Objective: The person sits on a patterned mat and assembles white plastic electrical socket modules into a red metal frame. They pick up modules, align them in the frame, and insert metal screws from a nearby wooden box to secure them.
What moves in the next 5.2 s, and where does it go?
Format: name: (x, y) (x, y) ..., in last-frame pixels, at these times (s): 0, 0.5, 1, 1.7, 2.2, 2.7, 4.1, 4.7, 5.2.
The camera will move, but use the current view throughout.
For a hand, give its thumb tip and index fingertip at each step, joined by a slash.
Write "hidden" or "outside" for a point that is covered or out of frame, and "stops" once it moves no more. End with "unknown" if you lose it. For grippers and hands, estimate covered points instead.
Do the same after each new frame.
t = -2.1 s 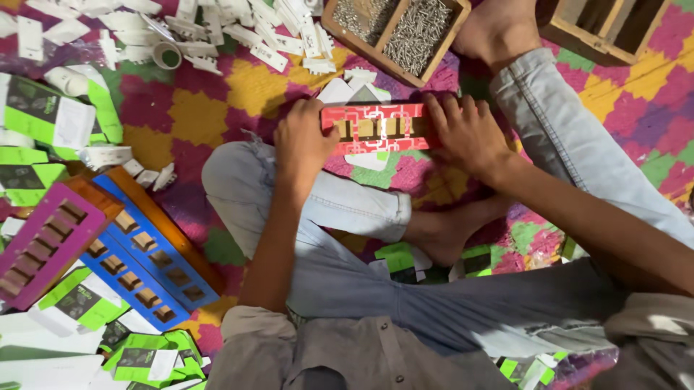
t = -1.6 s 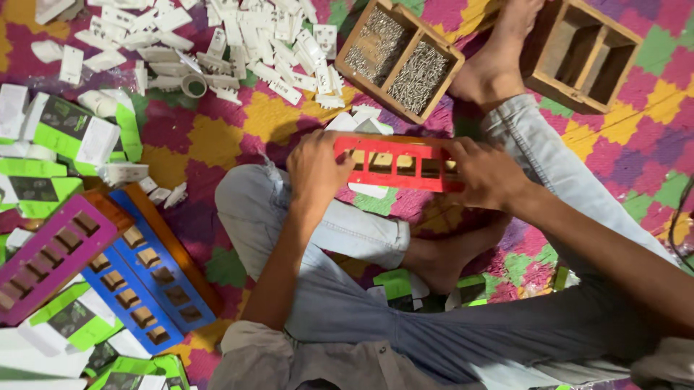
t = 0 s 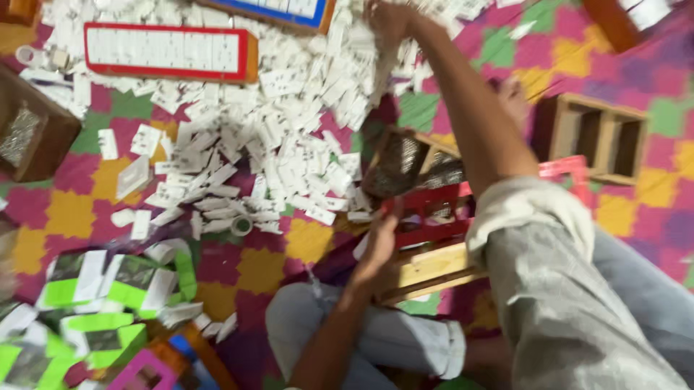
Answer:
red slotted frame plate: (461, 208) (478, 199) (489, 186) (450, 169) (463, 251) (465, 305) (455, 229) (513, 212) (508, 222)
white five-pin socket module: hidden hidden hidden (595, 224) (572, 354) (450, 359) (393, 258) (426, 239) (430, 245)
left hand: (403, 181)/(425, 184) (401, 183)/(423, 186) (410, 174)/(420, 161) (375, 171)/(406, 156) (385, 273)/(396, 253) (397, 341)/(409, 305) (383, 240)/(388, 226) (409, 216)/(437, 197) (383, 220)/(425, 201)

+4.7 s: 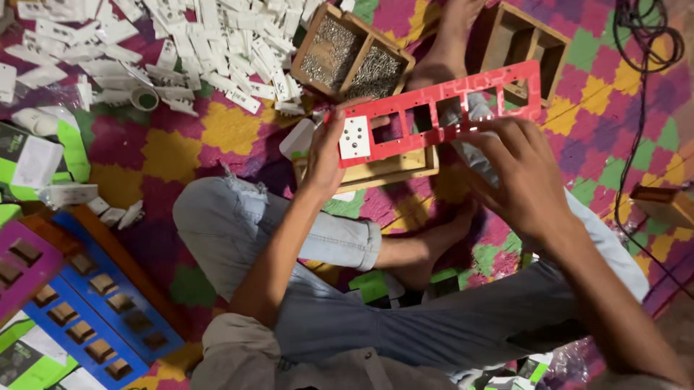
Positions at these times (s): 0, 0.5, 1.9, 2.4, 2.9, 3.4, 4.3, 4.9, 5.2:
red slotted frame plate: (436, 114) (432, 129) (396, 272) (405, 263) (418, 259) (381, 257) (355, 256) (348, 257) (375, 268)
long shallow wooden base box: (374, 168) (374, 168) (374, 168) (374, 168) (374, 168) (374, 168) (365, 156) (387, 167) (387, 167)
white five-pin socket module: (354, 138) (358, 149) (383, 317) (363, 303) (364, 277) (334, 271) (303, 265) (296, 258) (345, 238)
left hand: (338, 108)/(369, 97) (312, 117)/(359, 107) (335, 272)/(352, 270) (340, 266)/(360, 262) (342, 249)/(360, 254) (340, 256)/(346, 250) (314, 240)/(323, 233) (311, 238)/(317, 232) (374, 231)/(356, 205)
right hand: (461, 171)/(467, 134) (376, 173)/(371, 117) (378, 326)/(385, 305) (361, 305)/(361, 282) (369, 287)/(380, 268) (350, 236)/(359, 205) (373, 146)/(445, 99) (365, 231)/(365, 189) (361, 242)/(356, 225)

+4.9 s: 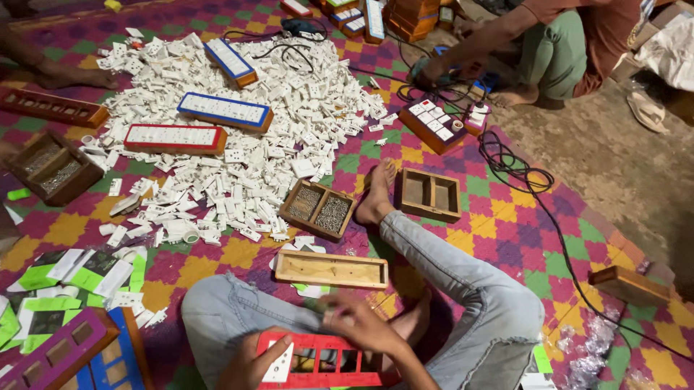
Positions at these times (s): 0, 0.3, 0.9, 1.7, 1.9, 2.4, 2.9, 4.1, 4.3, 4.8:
red slotted frame plate: (325, 361) (333, 340) (287, 320) (282, 295) (286, 298) (287, 306) stops
white five-pin socket module: (279, 362) (307, 312) (351, 272) (346, 271) (346, 272) (347, 275) (346, 270) (349, 274) stops
left hand: (291, 338)/(298, 339) (324, 298)/(312, 284) (346, 279)/(335, 258) (347, 296)/(338, 250) (346, 293)/(338, 252) (347, 295)/(337, 256) (348, 291)/(338, 253) (352, 290)/(339, 259) stops
right hand: (326, 314)/(328, 287) (320, 317)/(319, 309) (371, 291)/(362, 276) (345, 233)/(343, 227) (334, 229)/(330, 216) (331, 224)/(332, 222) (329, 214)/(334, 211) (356, 256)/(356, 258) (355, 259)/(356, 259) (353, 269)/(356, 266)

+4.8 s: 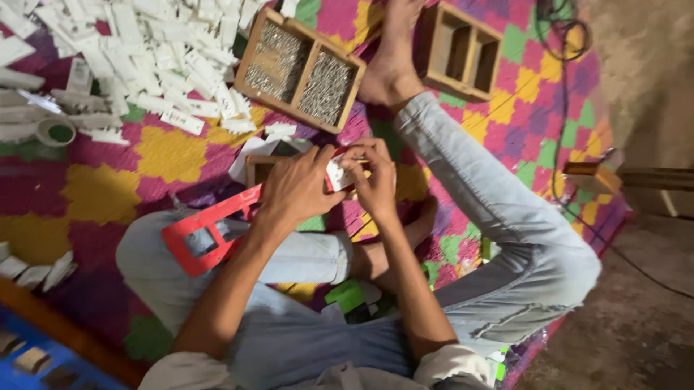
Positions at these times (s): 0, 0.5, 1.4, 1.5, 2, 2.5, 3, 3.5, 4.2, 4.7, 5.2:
red slotted frame plate: (256, 211) (258, 208) (259, 206) (259, 205) (254, 189) (221, 143) (230, 139) (245, 148) (260, 151) (261, 153) (254, 165)
white five-pin socket module: (339, 173) (340, 178) (339, 181) (340, 181) (345, 144) (177, 51) (197, 56) (222, 62) (252, 69) (253, 71) (256, 78)
left hand: (343, 193)/(328, 150) (333, 201)/(329, 150) (327, 203)/(331, 158) (328, 201)/(334, 154) (342, 170)/(333, 122) (139, 47)/(175, 12) (157, 62)/(202, 28) (186, 65)/(228, 39) (227, 70)/(265, 59) (233, 73)/(254, 78) (225, 79)/(253, 69)
right hand: (342, 162)/(345, 158) (336, 160)/(335, 160) (329, 161)/(347, 154) (333, 160)/(348, 150) (387, 129)/(388, 124) (334, 95)/(334, 93) (269, 94)/(259, 78) (276, 62)/(278, 54) (282, 81)/(277, 66) (275, 85)/(278, 80) (283, 110)/(286, 106)

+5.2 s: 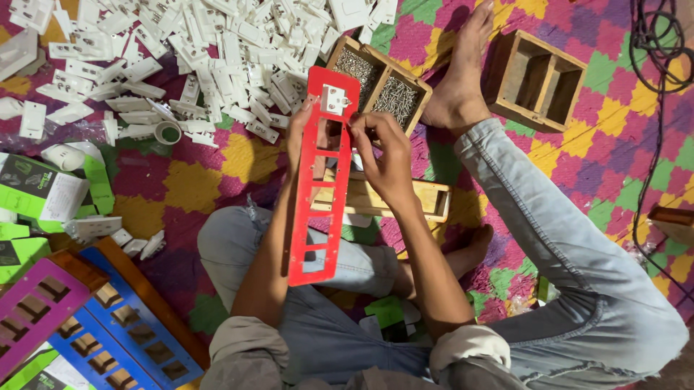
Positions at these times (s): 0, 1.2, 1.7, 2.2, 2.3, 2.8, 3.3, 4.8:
red slotted frame plate: (322, 178) (295, 165) (269, 172) (311, 170) (318, 169) (348, 182) stops
white five-pin socket module: (335, 100) (288, 86) hidden hidden hidden (360, 117) (361, 125) (360, 124)
left hand: (309, 100)/(334, 92) (256, 85)/(282, 73) (203, 95)/(228, 84) unknown
right hand: (356, 130)/(359, 127) (345, 239)/(345, 233) (426, 261)/(423, 249) (431, 237)/(432, 235) (416, 210)/(419, 209) (390, 127)/(392, 116) (381, 129)/(382, 119) (377, 133)/(383, 121)

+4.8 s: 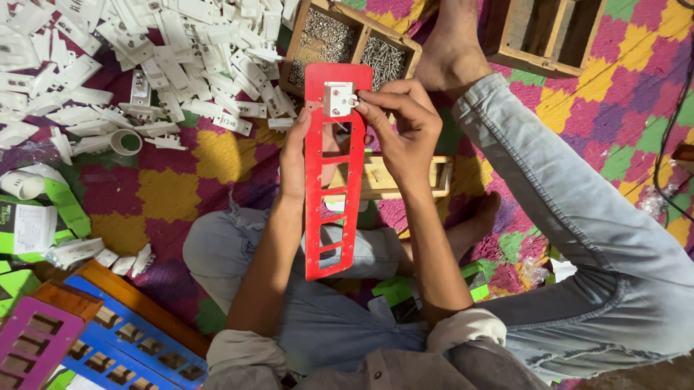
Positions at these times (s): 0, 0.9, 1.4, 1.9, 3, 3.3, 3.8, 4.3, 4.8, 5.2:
white five-pin socket module: (339, 99) (337, 99) (329, 95) (328, 96) (330, 93) (324, 89) (316, 98) (307, 99) (305, 100) (313, 103)
small metal screw: (356, 100) (355, 100) (349, 95) (348, 96) (350, 94) (344, 89) hidden hidden hidden hidden
tiny metal nut: (357, 100) (356, 100) (349, 95) (349, 96) (351, 94) (344, 89) hidden hidden hidden hidden
left hand: (304, 111)/(333, 92) (301, 114)/(324, 102) (291, 110)/(318, 85) (289, 112)/(315, 88) (289, 108)/(320, 83) (288, 106)/(322, 82) (310, 97)/(308, 87) (302, 95)/(302, 86) (301, 95)/(301, 88) (310, 98)/(307, 89)
right hand: (361, 106)/(365, 91) (358, 108)/(368, 100) (347, 122)/(357, 106) (345, 127)/(358, 102) (350, 125)/(360, 102) (344, 125)/(363, 96) (343, 134)/(339, 104) (376, 88)/(375, 74) (378, 89)/(375, 83) (358, 103)/(358, 97)

